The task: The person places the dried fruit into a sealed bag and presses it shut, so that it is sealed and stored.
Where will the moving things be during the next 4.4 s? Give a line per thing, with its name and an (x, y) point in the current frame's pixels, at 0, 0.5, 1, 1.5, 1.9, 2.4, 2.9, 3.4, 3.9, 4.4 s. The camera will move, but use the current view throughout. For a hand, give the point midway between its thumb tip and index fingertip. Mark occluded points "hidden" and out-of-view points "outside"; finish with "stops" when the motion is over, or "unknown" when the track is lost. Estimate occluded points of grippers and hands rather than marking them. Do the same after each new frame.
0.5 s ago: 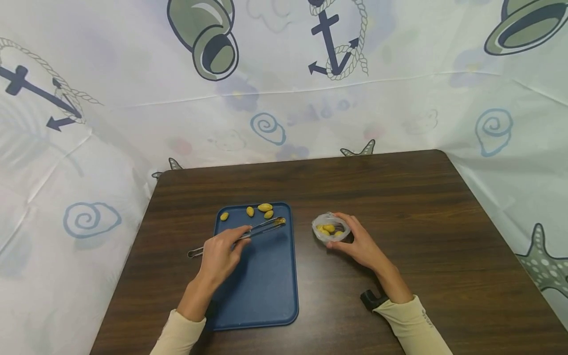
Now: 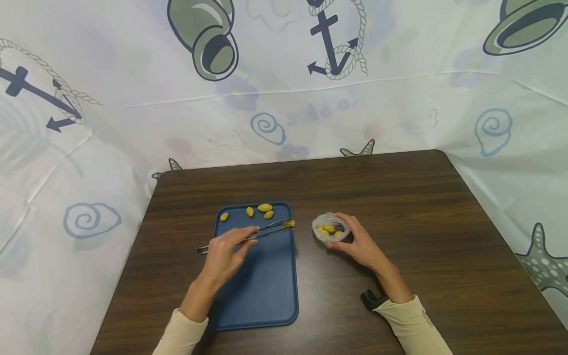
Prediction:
metal tongs: (246, 238) (252, 235) (259, 232) (264, 233) (271, 232) (275, 230) (282, 230) (275, 228) (262, 228) (250, 225)
yellow dried fruit: (289, 224) (297, 222) (304, 221) (310, 221) (315, 222) (318, 220) (324, 219) hidden hidden hidden
left hand: (251, 236) (258, 234) (266, 231) (271, 231) (278, 230) (282, 229) (290, 226) (282, 224) (269, 221) (257, 219)

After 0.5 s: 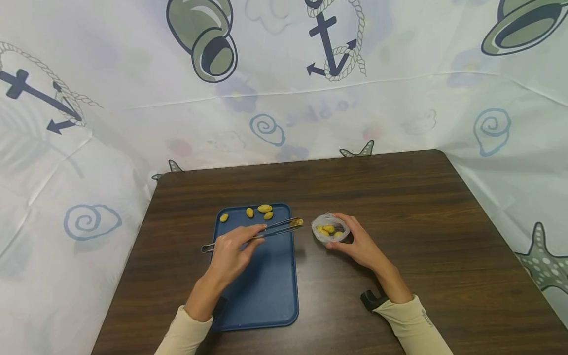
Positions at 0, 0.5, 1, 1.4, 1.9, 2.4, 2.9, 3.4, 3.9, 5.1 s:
metal tongs: (252, 236) (259, 233) (264, 233) (271, 233) (275, 231) (282, 230) (275, 229) (262, 229) (250, 226) (243, 229)
yellow dried fruit: (297, 223) (304, 221) (309, 222) (314, 222) (318, 221) (324, 220) hidden hidden hidden hidden
left hand: (258, 234) (265, 231) (271, 232) (278, 231) (282, 229) (290, 227) (282, 225) (268, 222) (257, 220) (250, 221)

